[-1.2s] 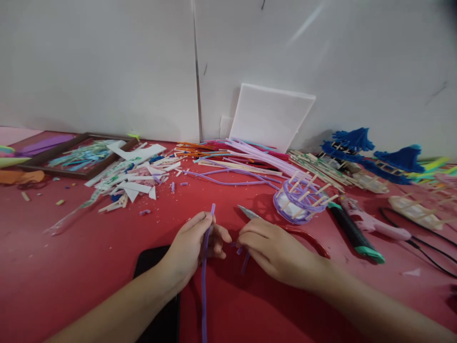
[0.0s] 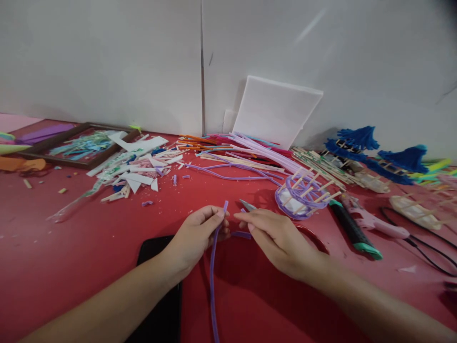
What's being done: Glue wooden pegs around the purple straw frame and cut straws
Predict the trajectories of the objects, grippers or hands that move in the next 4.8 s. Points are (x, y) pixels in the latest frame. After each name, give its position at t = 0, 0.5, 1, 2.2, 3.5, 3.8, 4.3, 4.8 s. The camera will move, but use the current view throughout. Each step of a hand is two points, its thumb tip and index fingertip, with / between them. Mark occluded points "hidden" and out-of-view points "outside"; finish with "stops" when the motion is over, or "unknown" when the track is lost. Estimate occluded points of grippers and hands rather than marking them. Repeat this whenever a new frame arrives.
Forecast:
long purple pipe cleaner: (212, 281) (214, 282) (213, 272) (209, 278) (200, 157) (206, 150) (227, 174) (228, 175)
short purple pipe cleaner piece: (239, 224) (236, 219) (236, 226) (237, 227) (228, 220) (228, 226) (233, 231) (232, 228)
left hand: (229, 213)/(227, 220) (236, 218)/(230, 227) (237, 219)/(230, 233) (243, 226)/(232, 237) (234, 221)/(222, 221) (236, 221)/(219, 220) (238, 228)/(230, 224) (238, 231)/(231, 217)
right hand: (252, 226)/(232, 221) (243, 220)/(237, 222) (234, 226)/(233, 212) (240, 225)/(234, 217) (229, 228)/(237, 241) (232, 236)/(236, 249) (238, 237)/(239, 254) (240, 242)/(243, 260)

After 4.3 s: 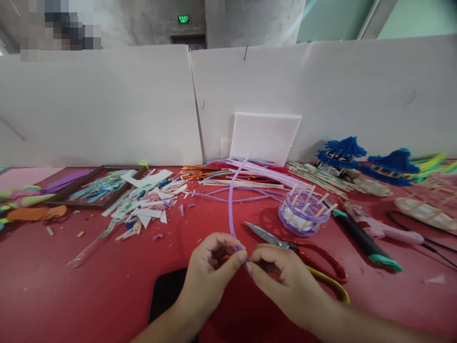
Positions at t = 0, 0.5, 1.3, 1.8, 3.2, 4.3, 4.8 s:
long purple pipe cleaner: (231, 200) (231, 201) (222, 200) (226, 201) (259, 223) (255, 215) (254, 214)
scissors with red and yellow handles: (287, 246) (287, 246) (287, 246) (279, 246) hidden (306, 274) (298, 270)
short purple pipe cleaner piece: (243, 256) (242, 254) (242, 257) (239, 252) (254, 281) (250, 275) (248, 274)
left hand: (247, 253)/(239, 250) (247, 256)/(240, 242) (245, 249)/(221, 217) (238, 246)/(224, 223) (261, 284)/(267, 254) (255, 272)/(260, 246) (252, 268)/(257, 243)
right hand: (249, 262)/(253, 280) (251, 267)/(257, 287) (249, 270)/(248, 274) (281, 256)/(273, 258) unknown

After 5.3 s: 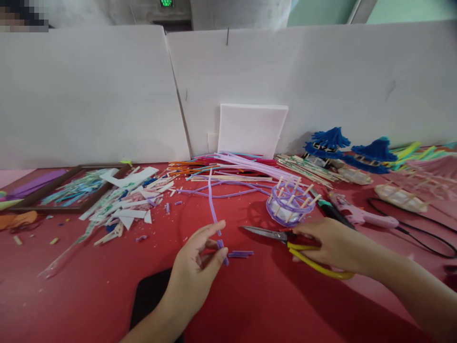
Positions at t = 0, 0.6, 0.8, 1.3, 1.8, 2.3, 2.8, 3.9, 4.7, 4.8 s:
long purple pipe cleaner: (211, 200) (221, 200) (220, 198) (216, 201) (240, 199) (219, 206) (228, 214) (245, 215) (194, 204) (199, 196)
scissors with red and yellow handles: (287, 256) (295, 244) stops
short purple pipe cleaner piece: (223, 252) (231, 255) (236, 246) (241, 234) (240, 240) (238, 247) (235, 249) (239, 267) (220, 247) (222, 248)
short purple pipe cleaner piece: (225, 254) (229, 256) (233, 257) (245, 261) stops
left hand: (227, 248)/(224, 224) (225, 263)/(235, 233) (229, 259)/(231, 230) (214, 245)/(224, 227) (239, 263)/(248, 264) (233, 247)/(226, 251) (240, 258)/(235, 257) (245, 265)/(243, 271) (223, 246)/(218, 246) (226, 248)/(221, 249)

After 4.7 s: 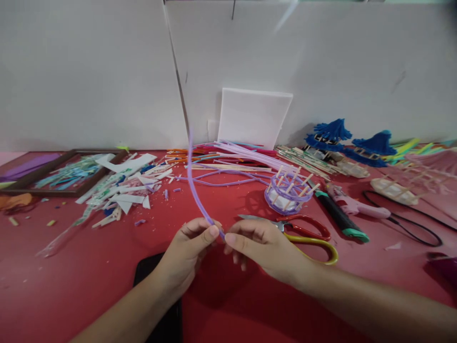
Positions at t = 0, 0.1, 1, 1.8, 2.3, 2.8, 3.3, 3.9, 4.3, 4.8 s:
long purple pipe cleaner: (193, 189) (198, 181) (202, 191) (211, 184) (218, 190) (228, 194) (225, 194) (244, 203) (253, 216) (255, 212)
scissors with red and yellow handles: (283, 227) (283, 227) (283, 227) (283, 227) (278, 230) (279, 229) (293, 243) (295, 253) (297, 260) (298, 268)
short purple pipe cleaner piece: (218, 231) (220, 232) (222, 236) (227, 238) (226, 242) (230, 247) (229, 248) (237, 265) (240, 275) (240, 273)
left hand: (221, 229)/(216, 230) (224, 231)/(218, 233) (227, 235)/(221, 236) (229, 237)/(223, 227) (230, 235)/(226, 218) (236, 242)/(235, 221) (234, 241)/(230, 218) (244, 262)/(247, 235) (248, 276)/(254, 247) (248, 273)/(253, 243)
right hand: (224, 237)/(227, 250) (222, 238)/(228, 252) (223, 249)/(228, 252) (232, 251)/(240, 263) (283, 241)/(272, 239) (312, 242)/(293, 231) (302, 269)/(310, 264) unknown

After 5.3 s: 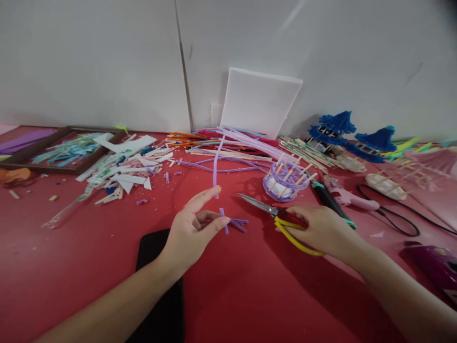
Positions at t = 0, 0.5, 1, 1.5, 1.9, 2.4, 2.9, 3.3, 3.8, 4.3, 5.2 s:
long purple pipe cleaner: (215, 167) (234, 166) (225, 174) (253, 177) (247, 167) (208, 168) (220, 165) (218, 181) (229, 177) (239, 175) (206, 171)
short purple pipe cleaner piece: (224, 221) (235, 228) (247, 216) (247, 214) (243, 215) (238, 216) (234, 217) (229, 216) (229, 220) (230, 222) (229, 226)
short purple pipe cleaner piece: (226, 223) (233, 226) (229, 223) (240, 246) (240, 246) hidden hidden hidden hidden hidden hidden
left hand: (229, 218)/(218, 189) (235, 234)/(234, 199) (235, 229)/(230, 195) (232, 229)/(245, 213) (234, 221)/(225, 211) (217, 204)/(214, 205) (224, 208)/(219, 213) (230, 209)/(222, 217) (234, 213)/(223, 219) (235, 219)/(226, 223) (236, 222)/(232, 229)
right hand: (284, 222)/(291, 222) (239, 232)/(238, 234) (243, 202)/(247, 210) (240, 203)/(239, 211) (234, 217)/(239, 221) (243, 226)/(240, 232) (231, 216)/(233, 209) (227, 214)/(228, 212) (228, 216)/(226, 212) (229, 216)/(231, 213) (227, 221)/(214, 218)

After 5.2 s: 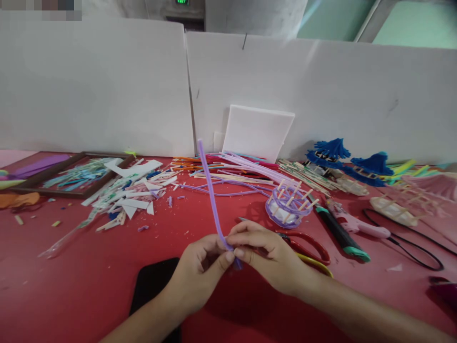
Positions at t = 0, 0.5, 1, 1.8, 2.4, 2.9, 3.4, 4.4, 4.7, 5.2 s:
long purple pipe cleaner: (212, 197) (199, 196) (199, 194) (199, 206) (202, 199) (210, 202) (218, 205) (226, 199) (236, 202) (242, 208)
scissors with red and yellow handles: (284, 239) (284, 239) (284, 239) (284, 239) (284, 239) (284, 239) (279, 241) (284, 260) (283, 265) (280, 269)
short purple pipe cleaner piece: (235, 257) (225, 242) (227, 243) (234, 245) (231, 248) (233, 257) (235, 263) (222, 256) (226, 263) (226, 270)
left hand: (242, 253)/(238, 261) (227, 237)/(227, 239) (230, 240)/(230, 243) (233, 250)/(226, 243) (230, 245)/(227, 234) (235, 250)/(231, 235) (239, 258)/(239, 239) (221, 252)/(235, 237) (224, 259)/(241, 245) (227, 263)/(242, 250)
right hand: (233, 252)/(219, 248) (230, 248)/(236, 265) (229, 253)/(231, 262) (243, 259)/(246, 267) (242, 261)/(242, 275) (240, 272)/(235, 276) (308, 258)/(291, 248) (300, 291)/(309, 285) (294, 309)/(302, 289) (293, 304)/(301, 290)

